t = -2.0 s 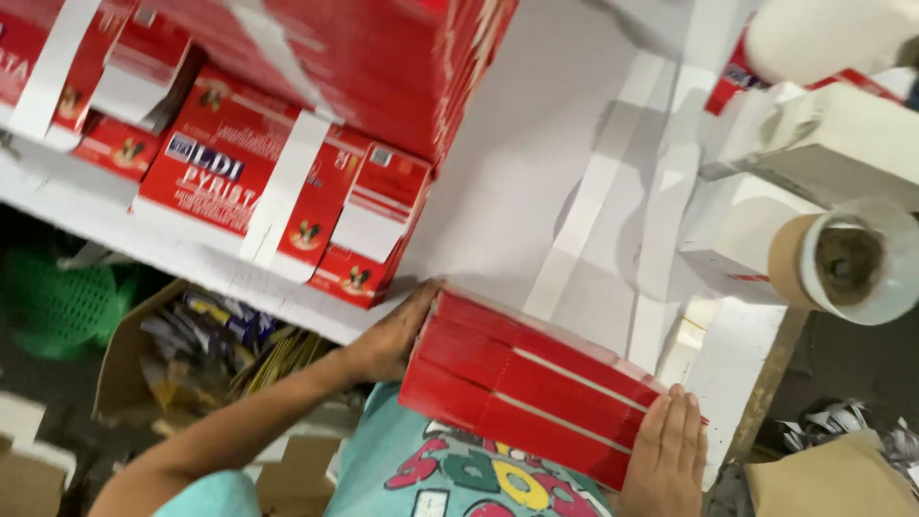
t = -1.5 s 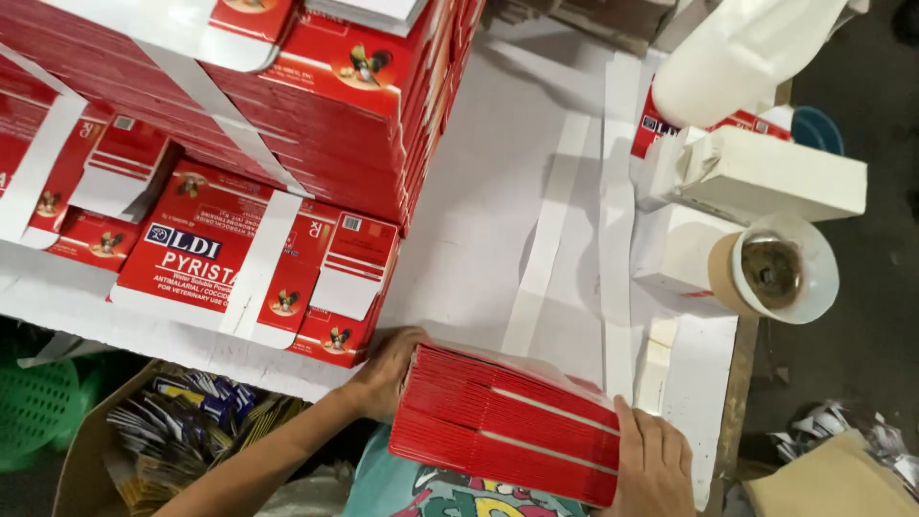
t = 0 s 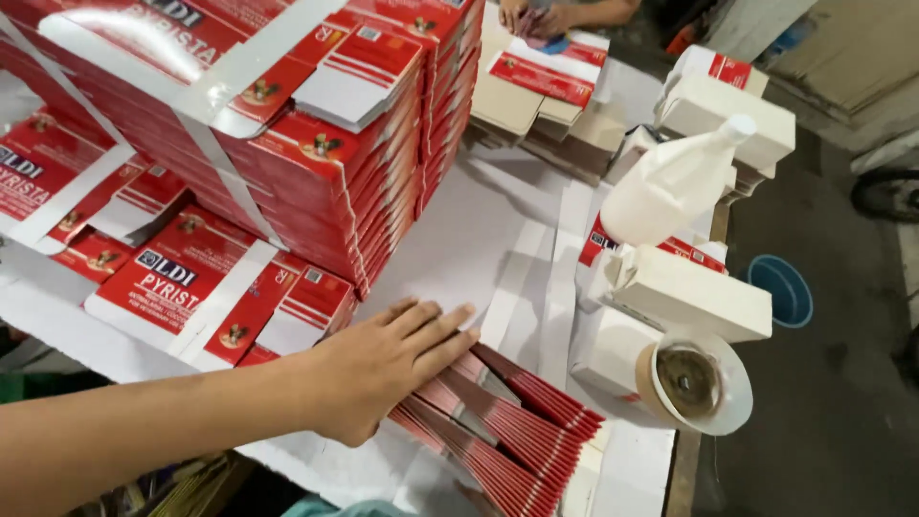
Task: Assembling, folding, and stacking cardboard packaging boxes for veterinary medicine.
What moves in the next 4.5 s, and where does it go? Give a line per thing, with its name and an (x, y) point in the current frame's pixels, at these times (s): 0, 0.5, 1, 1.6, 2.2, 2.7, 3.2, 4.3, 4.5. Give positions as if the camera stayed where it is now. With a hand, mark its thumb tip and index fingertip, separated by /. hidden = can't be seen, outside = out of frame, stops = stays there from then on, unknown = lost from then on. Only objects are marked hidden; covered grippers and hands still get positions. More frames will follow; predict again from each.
stack of flat red Pyristat cartons: (481, 416) (463, 440) (448, 436) (427, 462) (435, 466) (441, 468) (427, 453) (463, 386) (446, 395)
left hand: (381, 397)/(472, 322) (364, 420)/(383, 322) (357, 436)/(366, 379) (350, 391)/(376, 388) (345, 375)/(380, 393) (357, 431)/(370, 383) (362, 428)/(375, 378) (366, 429)/(365, 403) (354, 432)/(362, 417)

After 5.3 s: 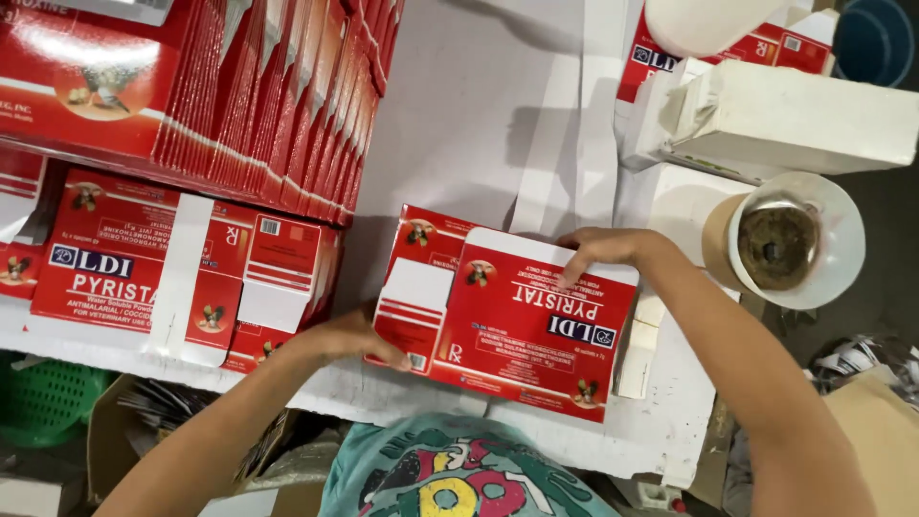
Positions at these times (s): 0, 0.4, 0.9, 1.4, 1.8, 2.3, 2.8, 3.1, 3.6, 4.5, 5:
white paper band: (546, 151) (546, 151) (546, 151) (546, 151) (478, 376) (475, 384) (467, 434) stops
left hand: (400, 377)/(405, 338) (413, 372)/(361, 276) (504, 366)/(509, 285) (502, 362)/(509, 284) (502, 362)/(507, 285) (503, 363)/(506, 283) (498, 358)/(497, 277) (399, 343)/(393, 293) (360, 365)/(364, 341) (447, 352)/(495, 316) (470, 372)/(492, 280)
right hand: (570, 290)/(554, 264) (562, 284)/(549, 262) (563, 288)/(553, 261) (524, 463)/(514, 434) (475, 454)/(459, 414) (467, 461)/(448, 418) (574, 427)/(592, 411) (574, 420)/(586, 407) (580, 421)/(588, 402) (553, 395)/(579, 384) (524, 436)/(516, 425)

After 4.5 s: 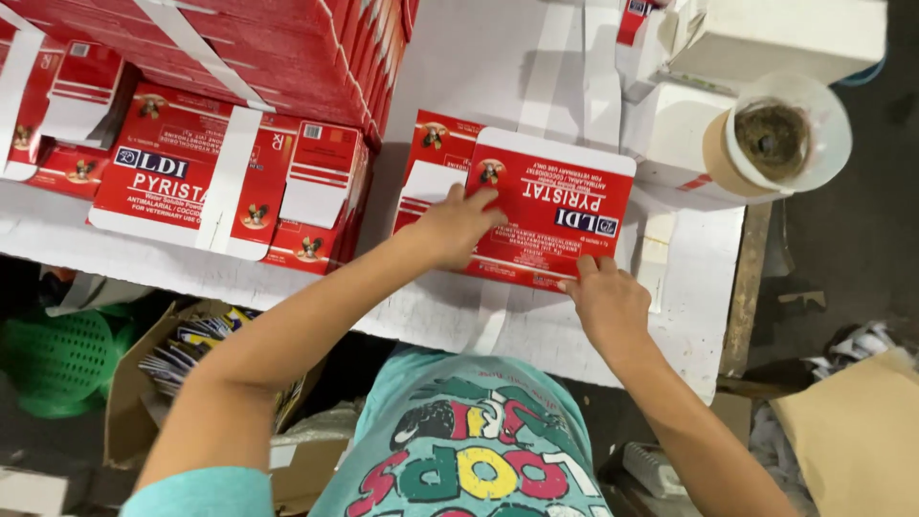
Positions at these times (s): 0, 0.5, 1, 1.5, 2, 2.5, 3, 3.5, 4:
stack of flat red Pyristat cartons: (514, 201) (504, 207) (502, 205) (502, 206) (497, 209) (500, 205) (509, 209) (510, 203) (509, 213)
white paper band: (490, 316) (490, 316) (484, 305) (495, 305) (477, 311) (496, 301) (513, 232) (511, 225) (529, 111)
left hand: (463, 249)/(506, 214) (484, 271)/(502, 186) (483, 270)/(502, 186) (485, 272)/(502, 187) (479, 270)/(502, 184) (477, 268)/(508, 186) (483, 268)/(498, 186) (514, 270)/(491, 176) (504, 262)/(491, 185)
right hand: (561, 287)/(584, 275) (536, 323)/(529, 306) (485, 370)/(468, 340) (502, 333)/(511, 327) (491, 321)/(490, 307) (521, 310)/(511, 296) (520, 185)/(530, 182) (511, 181)/(525, 180) (553, 273)/(557, 263)

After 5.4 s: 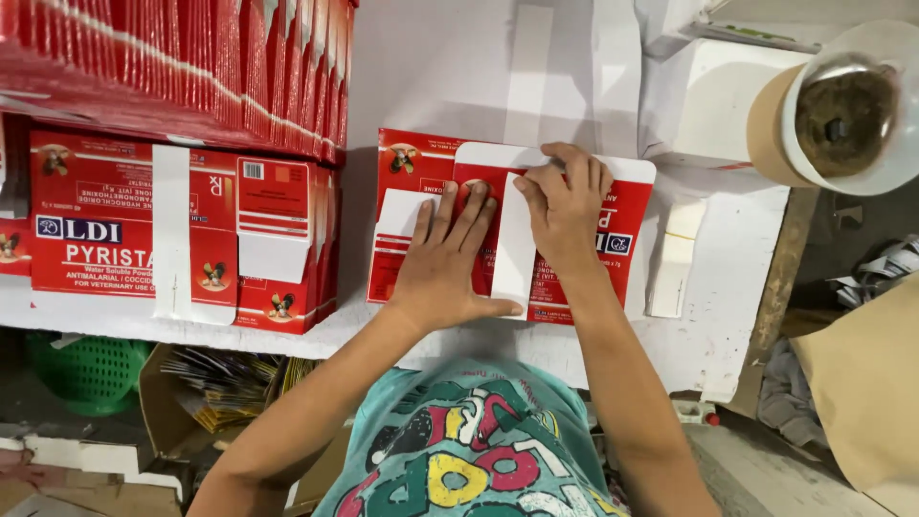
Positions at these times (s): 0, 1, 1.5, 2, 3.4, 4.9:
left hand: (516, 316)/(486, 200) (518, 301)/(502, 202) (515, 305)/(513, 219) (514, 304)/(511, 220) (512, 286)/(524, 188) (501, 222)/(512, 208)
right hand: (516, 180)/(529, 178) (523, 171)/(564, 140) (536, 129)/(541, 60) (532, 96)/(575, 5) (496, 143)/(535, 113) (499, 243)/(588, 185)

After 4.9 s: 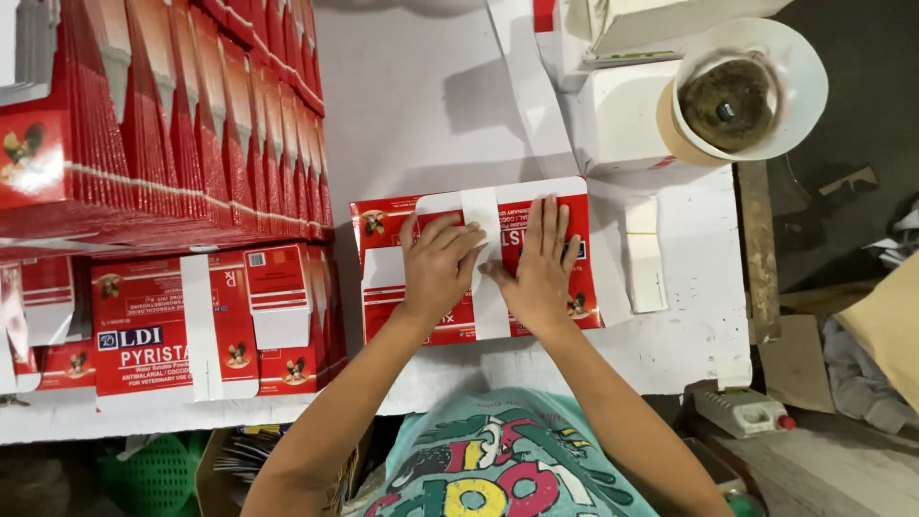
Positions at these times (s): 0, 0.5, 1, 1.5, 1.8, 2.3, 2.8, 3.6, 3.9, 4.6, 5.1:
stack of flat red Pyristat cartons: (478, 264) (470, 267) (473, 254) (476, 256) (474, 252) (476, 257) (475, 253) (481, 260) (483, 237) (496, 407) (507, 392)
white paper band: (485, 261) (486, 258) (487, 260) (486, 263) (479, 262) (474, 265) (471, 262) (479, 273) (483, 253) (489, 446) (501, 427)
small white adhesive strip: hidden hidden hidden (710, 259) (793, 245) (493, 250) hidden hidden hidden hidden hidden
left hand: (475, 248)/(481, 233) (482, 284)/(483, 243) (486, 284)/(484, 239) (487, 284)/(484, 237) (487, 282)/(482, 236) (487, 286)/(464, 220) (493, 290)/(461, 219) (420, 247)/(350, 200) (400, 229)/(386, 212) (402, 466)/(320, 375) (413, 473)/(353, 360)
right hand: (481, 268)/(543, 200) (492, 263)/(544, 200) (659, 270)/(657, 243) (715, 274)/(722, 263) (698, 253)/(707, 235) (493, 247)/(493, 228) (495, 280)/(519, 194) (577, 193)/(613, 154) (581, 210)/(581, 191) (591, 446)/(658, 343) (606, 450)/(667, 331)

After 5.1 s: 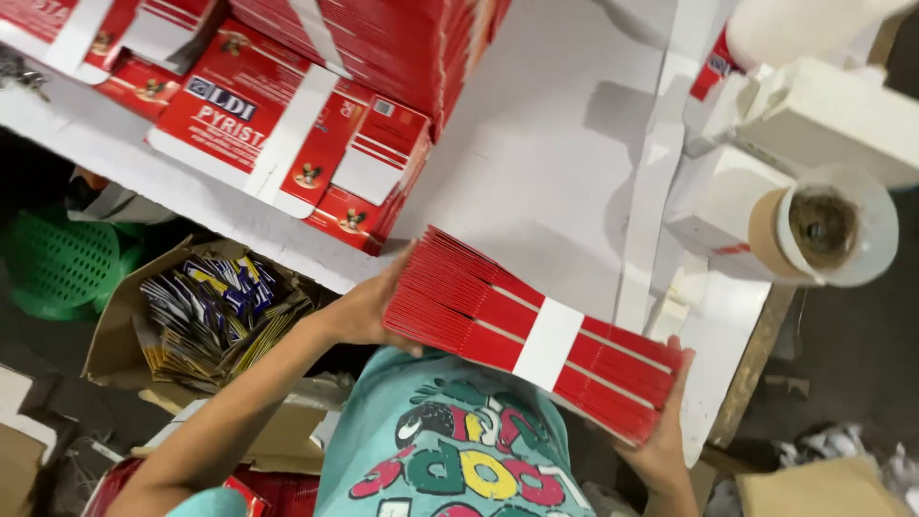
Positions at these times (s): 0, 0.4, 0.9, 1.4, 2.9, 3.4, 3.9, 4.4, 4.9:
stack of flat red Pyristat cartons: (531, 336) (554, 331) (564, 317) (485, 297) (64, 1) outside stops
white paper band: (549, 343) (567, 346) (577, 329) (496, 319) outside outside outside hidden hidden
left hand: (415, 360)/(417, 238) (436, 312)/(439, 225) (435, 332)/(435, 271) (309, 317)/(309, 281) outside outside (39, 110)/(62, 93) (382, 288)/(369, 282) (319, 489)/(287, 476)
right hand: (588, 423)/(690, 349) (641, 387)/(700, 337) (649, 381)/(702, 311) (630, 293)/(626, 267) outside/(225, 1) (466, 147)/(465, 136) (583, 270)/(575, 253) (525, 323)/(526, 289) (525, 311)/(522, 272)

